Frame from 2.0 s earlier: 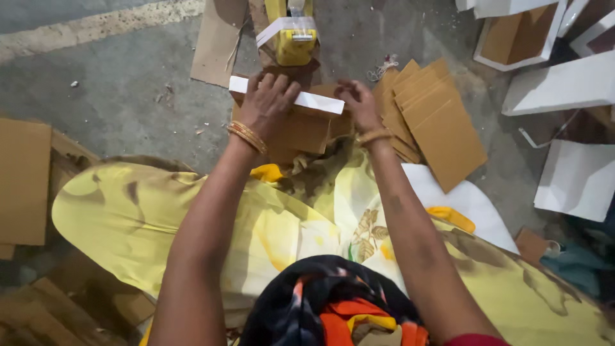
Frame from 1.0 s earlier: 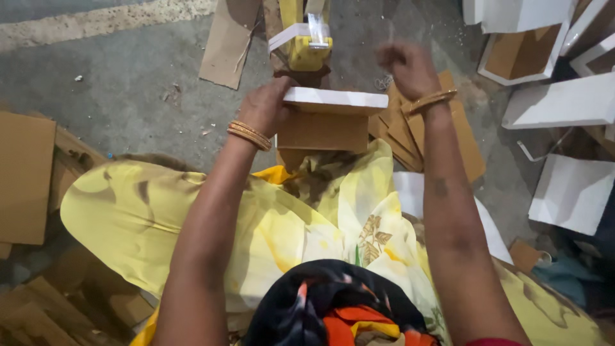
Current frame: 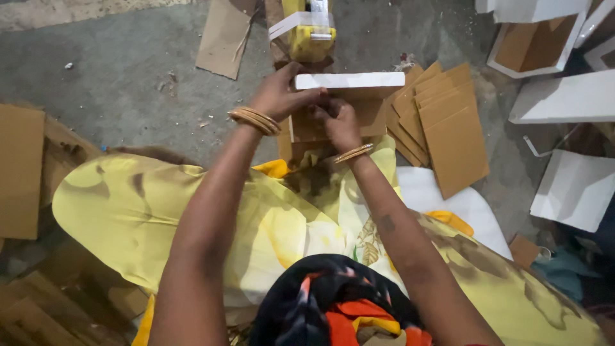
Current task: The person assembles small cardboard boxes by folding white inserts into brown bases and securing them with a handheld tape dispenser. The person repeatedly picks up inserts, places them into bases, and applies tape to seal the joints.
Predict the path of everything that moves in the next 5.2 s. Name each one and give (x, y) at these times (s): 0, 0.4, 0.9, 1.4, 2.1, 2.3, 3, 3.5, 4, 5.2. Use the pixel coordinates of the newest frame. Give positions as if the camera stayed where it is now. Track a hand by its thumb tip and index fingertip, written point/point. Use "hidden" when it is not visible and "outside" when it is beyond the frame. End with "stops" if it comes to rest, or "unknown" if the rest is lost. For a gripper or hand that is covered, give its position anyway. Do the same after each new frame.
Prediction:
white foam corner piece lined with cardboard: (346, 106) (342, 108) (342, 110) (343, 131) (342, 130) (343, 129) (294, 109) (283, 113) (287, 109) (286, 105)
left hand: (319, 95)/(304, 76) (306, 98)/(306, 74) (293, 106)/(301, 76) (309, 130)/(310, 102) (299, 126)/(304, 105) (293, 128)/(298, 106) (300, 97)/(304, 71) (299, 100)/(304, 70) (311, 101)/(301, 72) (293, 87)/(303, 58)
right hand: (315, 111)/(312, 103) (337, 96)/(343, 83) (311, 70)/(337, 12) (316, 95)/(311, 72) (302, 92)/(307, 79) (314, 125)/(312, 96) (341, 130)/(350, 110) (331, 9)/(327, 16) (326, 109)/(322, 103) (322, 53)/(338, 12)

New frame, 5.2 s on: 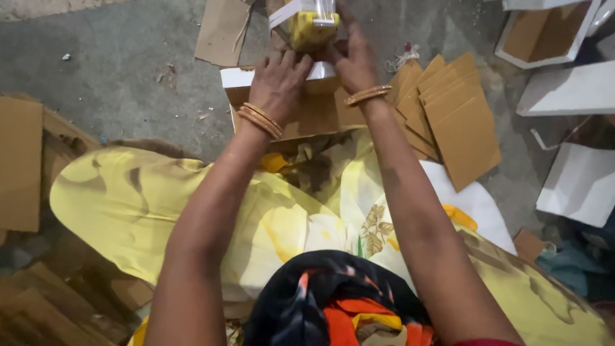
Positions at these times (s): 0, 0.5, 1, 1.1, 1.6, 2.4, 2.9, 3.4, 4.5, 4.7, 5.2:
white foam corner piece lined with cardboard: (286, 101) (295, 124) (298, 119) (322, 116) (342, 108) (355, 101) (361, 95) (355, 104) (348, 126) stops
left hand: (293, 83)/(303, 53) (310, 121)/(325, 103) (313, 113)/(322, 96) (296, 102)/(305, 84) (292, 92)/(304, 78) (303, 86)/(309, 61) (327, 89)/(308, 63) (309, 106)/(304, 72) (315, 127)/(314, 96) (315, 128)/(323, 95) (305, 128)/(306, 102)
right hand: (322, 47)/(338, 4) (340, 102)/(335, 90) (337, 131)/(338, 105) (363, 115)/(358, 91) (366, 34)/(358, 20) (318, 104)/(315, 97) (323, 104)/(319, 95) (335, 65)/(350, 28) (318, 85)/(326, 45) (318, 83)/(326, 49) (344, 124)/(350, 83)

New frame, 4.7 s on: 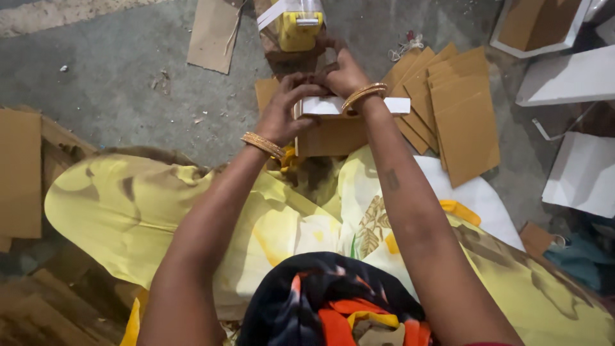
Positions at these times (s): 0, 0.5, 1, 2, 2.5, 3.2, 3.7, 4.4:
white foam corner piece lined with cardboard: (346, 122) (349, 125) (412, 36) hidden hidden hidden hidden hidden
white foam corner piece: outside outside hidden hidden (447, 37) (320, 130) (312, 163) (314, 149)
brown cardboard sheet: (326, 99) (326, 99) (326, 99) (326, 99) (326, 99) (319, 102) (314, 105) (326, 85)
left hand: (314, 124)/(320, 90) (304, 124)/(305, 98) (304, 126)/(308, 97) (306, 125)/(313, 90) (295, 115)/(302, 84) (287, 78)/(284, 72) (279, 93)/(286, 78) (316, 139)/(306, 86)
right hand: (316, 77)/(323, 42) (343, 119)/(347, 76) (489, 62)/(488, 5) outside (448, 87)/(478, 60) (367, 183)/(375, 162) (374, 181)/(353, 154) (374, 153)/(360, 120)

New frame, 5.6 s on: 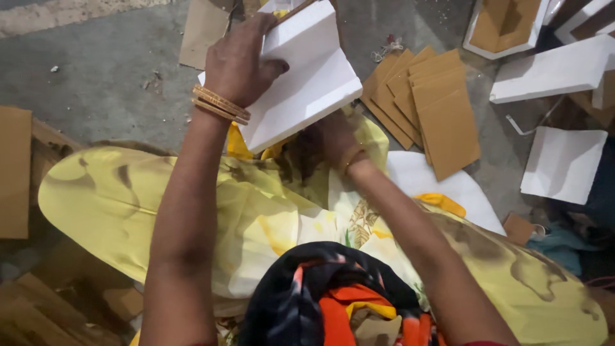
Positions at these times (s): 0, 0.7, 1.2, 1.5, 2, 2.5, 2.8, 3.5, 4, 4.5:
white foam corner piece: (293, 82) (291, 83) (284, 90) (274, 108) (278, 104) (287, 102) (292, 104) (292, 100) stops
brown cardboard sheet: (298, 10) (331, 33) (340, 85) (328, 82) (308, 78) (289, 73) hidden hidden hidden hidden
brown cardboard sheet: (448, 130) (448, 130) (448, 130) (448, 130) (448, 130) (448, 130) (448, 130) (449, 128) (398, 62) (377, 51)
stack of brown cardboard sheets: (408, 98) (408, 98) (408, 98) (408, 98) (408, 98) (408, 98) (408, 98) (413, 93) (368, 54) (350, 55)
left hand: (286, 67)/(274, 20) (276, 72)/(266, 21) (281, 83)/(279, 52) (278, 103)/(275, 74) (269, 106)/(254, 55) (274, 100)/(250, 71) (278, 98)/(267, 73) (290, 96)/(278, 72) (289, 95)/(275, 71) (289, 93)/(277, 66)
right hand: (317, 134)/(312, 119) (364, 86)/(366, 75) (321, 111)/(330, 92) (319, 116)/(345, 80) (312, 95)/(311, 69) (310, 94)/(319, 63) (314, 96)/(324, 64) (447, 133)/(477, 119) (396, 80)/(430, 65) (384, 69)/(421, 47)

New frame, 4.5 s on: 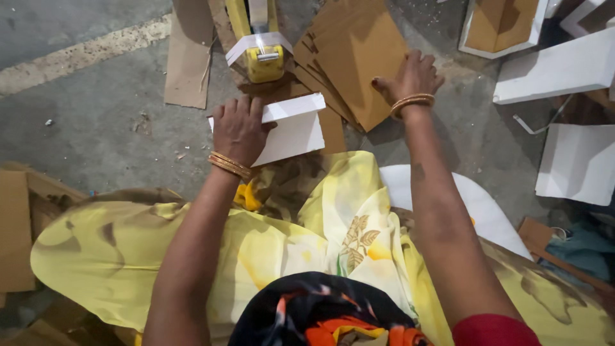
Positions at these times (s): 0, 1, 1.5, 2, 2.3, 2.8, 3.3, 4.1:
white foam corner piece: (276, 129) (276, 126) (278, 113) (280, 113) (280, 110) (282, 113) (277, 110) (274, 109)
brown cardboard sheet: (365, 65) (276, 187) (264, 159) (282, 149) (287, 143) (284, 151) (281, 144) (278, 147)
stack of brown cardboard sheets: (336, 75) (351, 58) stops
left hand: (275, 124)/(260, 100) (277, 126)/(265, 99) (281, 135)/(264, 103) (273, 126)/(260, 104) (263, 126)/(260, 100) (263, 125)/(265, 104) (254, 144)/(218, 107) (249, 126)/(233, 105)
right hand: (374, 84)/(410, 58) (326, 166)/(316, 156) (296, 127)/(273, 100) (284, 174)/(279, 145) (281, 165)/(278, 136) (319, 113)/(318, 89) (305, 120)/(314, 96) (297, 118)/(297, 92)

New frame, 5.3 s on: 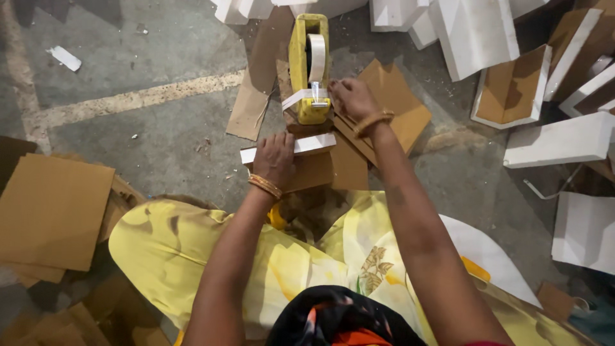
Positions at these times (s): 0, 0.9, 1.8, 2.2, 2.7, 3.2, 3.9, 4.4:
white foam corner piece: (290, 150) (290, 148) (294, 150) (296, 157) (300, 162) (315, 156) (331, 155) (341, 147)
brown cardboard sheet: (300, 171) (299, 171) (303, 173) (303, 178) (303, 186) (316, 181) (325, 179) (341, 173)
left hand: (290, 162)/(291, 139) (286, 154)/(288, 141) (289, 156)/(293, 139) (294, 158)/(296, 148) (300, 163)/(307, 152) (291, 160)/(297, 143) (296, 160)/(297, 143) (301, 158)/(305, 132)
right hand: (333, 84)/(330, 91) (321, 166)/(321, 162) (319, 133)/(326, 99) (326, 141)/(327, 120) (339, 157)/(333, 148) (352, 167)/(350, 151) (323, 103)/(326, 106) (315, 168)/(314, 164)

